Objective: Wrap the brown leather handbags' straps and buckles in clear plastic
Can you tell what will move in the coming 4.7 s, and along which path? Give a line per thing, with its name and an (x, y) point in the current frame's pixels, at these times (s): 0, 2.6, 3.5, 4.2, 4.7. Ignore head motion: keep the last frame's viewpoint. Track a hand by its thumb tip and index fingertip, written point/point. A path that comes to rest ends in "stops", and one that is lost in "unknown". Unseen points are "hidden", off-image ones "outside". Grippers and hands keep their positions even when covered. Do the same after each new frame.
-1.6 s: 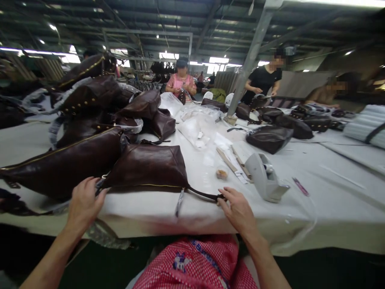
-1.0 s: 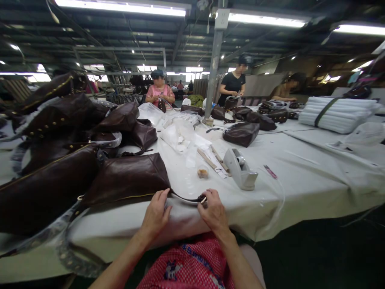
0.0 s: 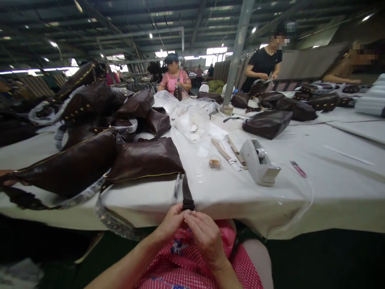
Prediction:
brown leather handbag: (147, 161) (148, 156) (143, 152) (140, 151) (139, 154)
small clear plastic sleeve: hidden hidden (202, 150) (204, 145) (170, 168)
left hand: (192, 214)/(192, 213) (175, 153)/(174, 143) (160, 156)/(165, 152) (158, 155)/(164, 152) (169, 162)/(174, 166)
right hand: (190, 226)/(182, 215) (203, 159)/(201, 160) (205, 154)/(203, 156) (206, 145)/(206, 147) (174, 182)/(173, 188)

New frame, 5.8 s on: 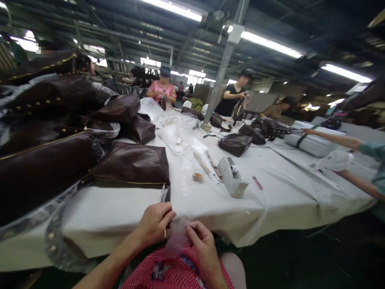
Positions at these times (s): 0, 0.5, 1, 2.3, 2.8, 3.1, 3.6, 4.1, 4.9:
brown leather handbag: (134, 165) (136, 166) (136, 166) (134, 168) (136, 169) (137, 169) (138, 170) stops
small clear plastic sleeve: (177, 235) (186, 237) (194, 238) (151, 245) (158, 247) (159, 248) (155, 252) (153, 256) (142, 265)
left hand: (174, 211)/(168, 223) (198, 179)/(200, 178) (195, 197)/(190, 208) (151, 249)/(150, 248) (158, 251)/(159, 259) (156, 253)/(156, 260) (156, 247)/(153, 262) (154, 253)/(152, 259) (142, 268)/(139, 270)

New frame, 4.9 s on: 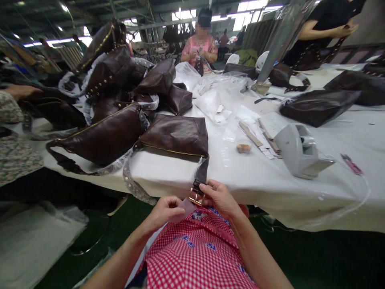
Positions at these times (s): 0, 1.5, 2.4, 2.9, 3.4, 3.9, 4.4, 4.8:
left hand: (184, 212)/(182, 213) (194, 204)/(197, 200) (194, 201)/(188, 177) (196, 195)/(188, 176) (194, 192)/(188, 178) (195, 191)/(191, 184) (194, 190)/(191, 186) (195, 195)/(196, 199)
right hand: (199, 185)/(198, 187) (198, 186)/(196, 185) (202, 181)/(203, 189) (201, 182)/(202, 189) (199, 184)/(202, 190) (197, 185)/(202, 193) stops

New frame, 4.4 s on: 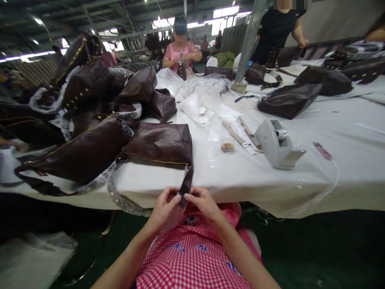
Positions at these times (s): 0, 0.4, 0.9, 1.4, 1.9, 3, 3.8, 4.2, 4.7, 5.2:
brown leather handbag: (161, 144) (161, 144) (161, 145) (161, 146) (162, 146) (161, 147) (160, 150) stops
small clear plastic sleeve: (174, 214) (175, 215) (175, 216) (174, 216) (177, 210) (177, 212) (178, 209) (178, 208) (176, 208) (184, 190)
left hand: (180, 197)/(179, 194) (182, 203)/(184, 206) (184, 199)/(186, 203) (181, 198)/(183, 201) (184, 203)/(184, 195) (186, 198)/(186, 202) (185, 193)/(184, 199) (179, 203)/(178, 207) (179, 201)/(179, 206) (184, 183)/(184, 190)
right hand: (184, 196)/(190, 199) (186, 191)/(189, 200) (184, 195)/(191, 203) (183, 197)/(190, 205) (185, 196)/(190, 194) (187, 190)/(191, 199) (185, 191)/(192, 198) (187, 188)/(192, 195) (187, 175)/(193, 176) (187, 183)/(192, 186)

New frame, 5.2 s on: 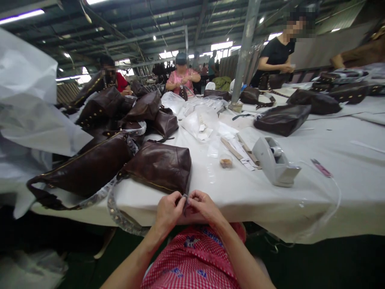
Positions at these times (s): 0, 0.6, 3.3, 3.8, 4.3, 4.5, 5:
small clear plastic sleeve: (185, 206) (183, 214) (211, 170) stops
pink thread snips: (322, 168) (322, 168) (316, 157) (271, 173) (214, 194) (165, 215) (153, 222)
right hand: (187, 199)/(192, 202) (187, 199)/(190, 205) (326, 158)/(317, 167) unknown

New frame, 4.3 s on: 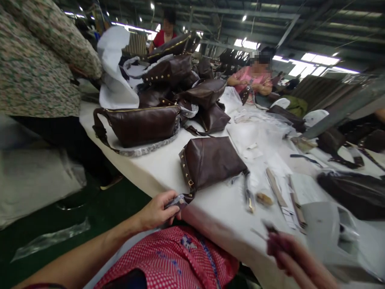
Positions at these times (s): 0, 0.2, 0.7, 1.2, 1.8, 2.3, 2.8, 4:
brown leather handbag: (212, 161) (209, 166) (206, 170) (206, 171) (205, 171) (204, 174) stops
pink thread snips: (272, 238) (207, 219) (199, 221) (198, 223) (194, 222) (194, 226) (191, 226) (190, 226)
left hand: (180, 210)/(181, 208) (179, 219)/(182, 216) (178, 225)/(180, 224) (177, 227)/(180, 226) (178, 230)/(181, 228) (178, 236)/(179, 231) (176, 239)/(177, 233) (175, 239)/(177, 233)
right hand: (258, 249)/(249, 241) (220, 232)/(212, 234) (204, 226)/(210, 238) (204, 225)/(210, 241) (200, 225)/(204, 238) (200, 230)/(203, 237) (191, 229)/(199, 236) (192, 224)/(202, 241)

